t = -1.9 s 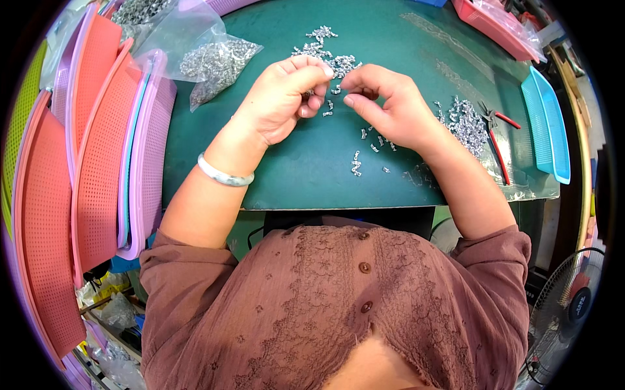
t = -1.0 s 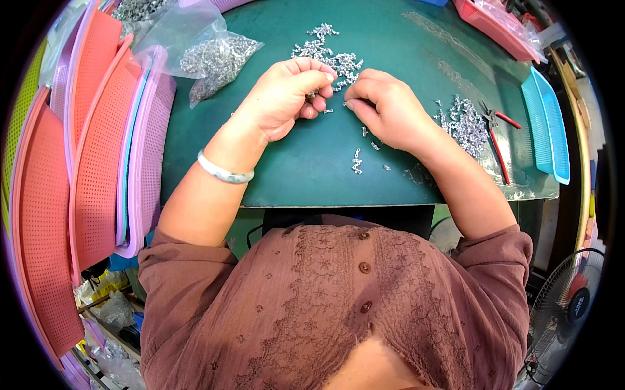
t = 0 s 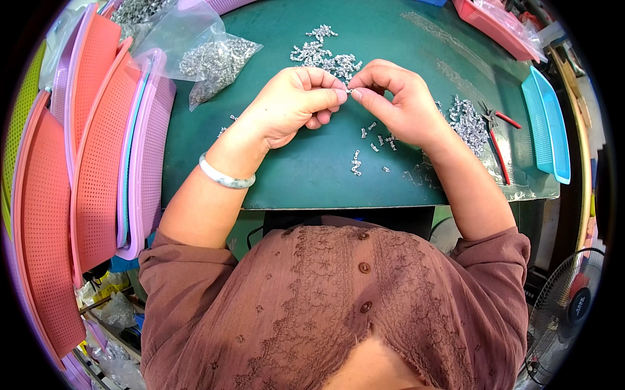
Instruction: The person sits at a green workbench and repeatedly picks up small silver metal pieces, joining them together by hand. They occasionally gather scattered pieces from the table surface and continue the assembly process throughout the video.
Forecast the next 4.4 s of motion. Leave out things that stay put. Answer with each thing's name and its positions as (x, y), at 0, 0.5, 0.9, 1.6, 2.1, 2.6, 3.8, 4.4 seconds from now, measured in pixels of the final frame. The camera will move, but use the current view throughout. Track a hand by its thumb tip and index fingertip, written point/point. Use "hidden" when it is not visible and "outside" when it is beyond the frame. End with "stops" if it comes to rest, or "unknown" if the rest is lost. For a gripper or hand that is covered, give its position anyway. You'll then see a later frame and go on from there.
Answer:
handful of small silver metal pieces: hidden hidden (305, 83) (318, 106) (317, 107) (317, 105) (310, 91) (319, 108)
small silver metal link: hidden hidden (327, 113) (346, 88) (346, 87) (345, 88) hidden hidden
left hand: (344, 94)/(344, 94) (341, 92)/(344, 90) (309, 62)/(314, 61) (340, 85)/(341, 93) (339, 83)/(341, 96) (336, 77)/(343, 98) (323, 72)/(332, 72) (340, 85)/(344, 96)
right hand: (358, 92)/(355, 89) (359, 93)/(355, 87) (336, 117)/(337, 110) (355, 89)/(352, 86) (356, 91)/(352, 88) (356, 91)/(353, 88) (367, 89)/(365, 85) (357, 93)/(357, 86)

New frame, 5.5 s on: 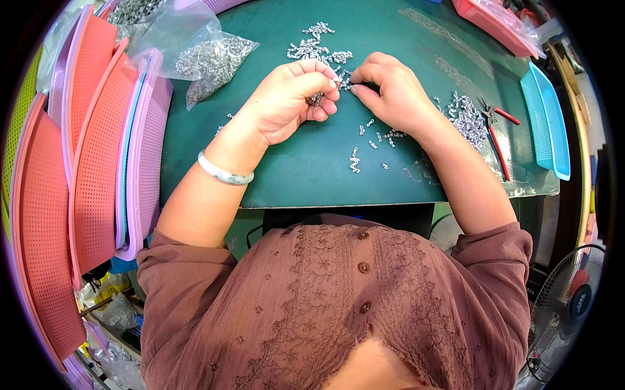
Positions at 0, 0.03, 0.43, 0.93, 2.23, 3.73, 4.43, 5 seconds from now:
left hand: (330, 83)/(336, 80) (328, 82)/(335, 79) (335, 80)/(339, 86) (339, 84)/(341, 88) (320, 75)/(330, 71) (339, 83)/(344, 92) (342, 90)/(343, 88) (338, 80)/(343, 90)

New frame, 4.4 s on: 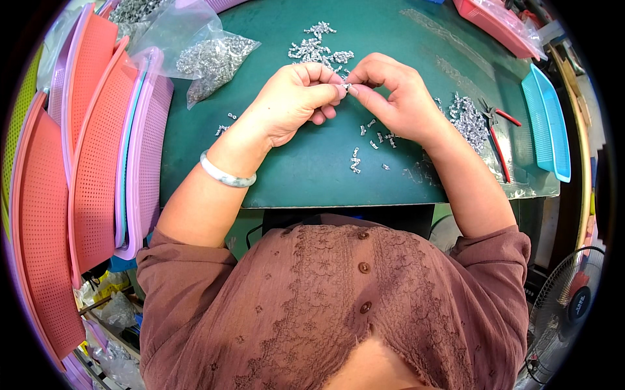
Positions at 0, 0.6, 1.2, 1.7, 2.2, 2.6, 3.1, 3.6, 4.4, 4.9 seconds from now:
handful of small silver metal pieces: (320, 103) (319, 102) (319, 103) (314, 100) (313, 98) (313, 99) hidden hidden hidden (311, 85)
left hand: (344, 90)/(345, 88) (339, 80)/(344, 90) (340, 80)/(342, 91) (336, 76)/(337, 90) (332, 72)/(333, 87) (333, 75)/(333, 88) (340, 82)/(339, 90) unknown
right hand: (357, 90)/(355, 82) (358, 88)/(354, 81) (357, 88)/(354, 81) (364, 99)/(361, 94) (351, 95)/(356, 91) (354, 88)/(355, 86) (360, 85)/(358, 80) (356, 91)/(355, 88) (364, 87)/(354, 77) (364, 91)/(356, 82)

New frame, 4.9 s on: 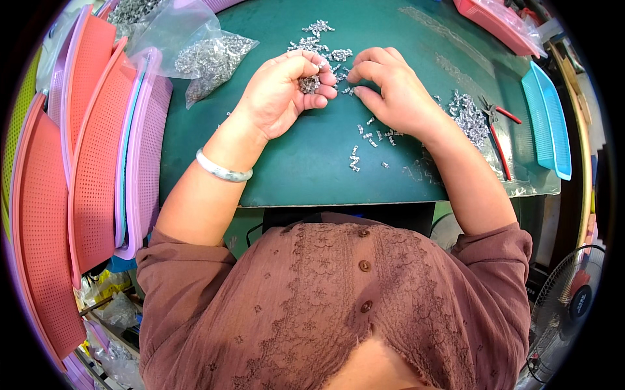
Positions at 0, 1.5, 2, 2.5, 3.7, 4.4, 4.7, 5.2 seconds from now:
handful of small silver metal pieces: (309, 84) hidden hidden (320, 101) stops
small silver metal link: hidden hidden hidden hidden (350, 84) (347, 87) (347, 87) (357, 70)
left hand: (313, 64)/(325, 65) (338, 81)/(339, 86) (341, 85)/(342, 88) (338, 83)/(341, 87) (343, 86)/(345, 93) (341, 90)/(343, 91) stops
right hand: (362, 89)/(355, 80) (351, 87)/(351, 83) (355, 87)/(351, 80) (356, 88)/(352, 81) (359, 87)/(359, 81) (356, 90)/(354, 84) (357, 91)/(354, 83) (370, 75)/(362, 65)

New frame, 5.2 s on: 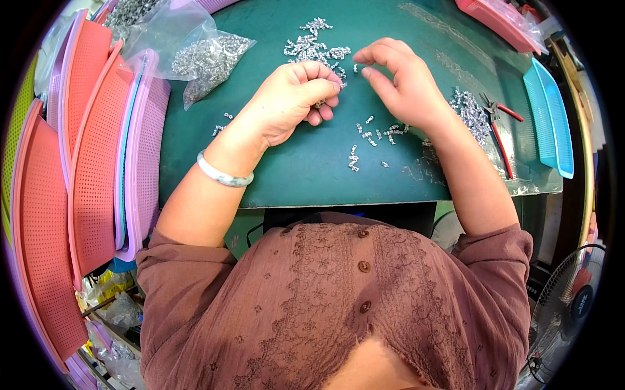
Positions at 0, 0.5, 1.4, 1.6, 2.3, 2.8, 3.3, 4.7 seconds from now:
handful of small silver metal pieces: (319, 103) (316, 93) (319, 106) (318, 105) (318, 103) (317, 102) (308, 78) (318, 102)
small silver metal link: hidden (359, 84) (346, 83) (346, 82) (345, 84) (344, 84) hidden hidden
left hand: (336, 85)/(339, 87) (327, 75)/(338, 78) (339, 83)/(342, 92) (338, 83)/(342, 91) (337, 89)/(341, 88) (335, 82)/(337, 84) (309, 58)/(323, 60) (337, 79)/(342, 89)
right hand: (369, 73)/(361, 62) (370, 82)/(361, 73) (359, 86)/(356, 78) (358, 87)/(355, 80) (357, 88)/(355, 82) (358, 88)/(353, 79) (362, 86)/(344, 79) (353, 87)/(354, 79)

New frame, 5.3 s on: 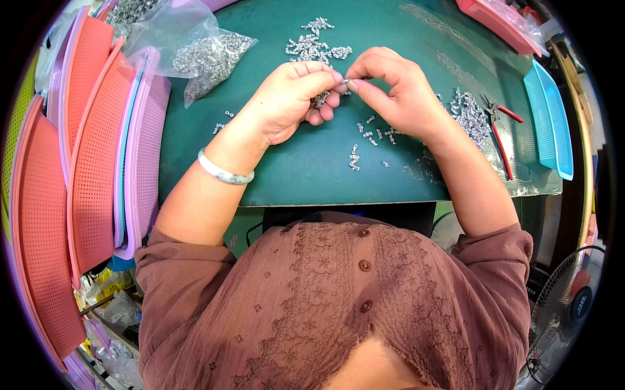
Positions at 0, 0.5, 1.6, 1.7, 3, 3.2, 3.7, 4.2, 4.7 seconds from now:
handful of small silver metal pieces: (319, 98) (319, 99) (315, 93) (315, 93) (320, 103) (319, 103) (320, 103) (319, 103) (313, 86)
left hand: (337, 75)/(343, 88) (337, 75)/(341, 87) (329, 67)/(336, 77) (330, 68)/(336, 78) (342, 81)/(345, 90) (340, 80)/(345, 90) (341, 81)/(345, 90) (337, 85)/(343, 87) (316, 65)/(329, 68)
right hand: (358, 85)/(358, 79) (357, 86)/(357, 79) (358, 91)/(358, 87) (358, 89)/(359, 86) (359, 85)/(358, 80) (358, 85)/(358, 81) (359, 86)/(358, 80) (360, 88)/(357, 81) (368, 75)/(357, 62)

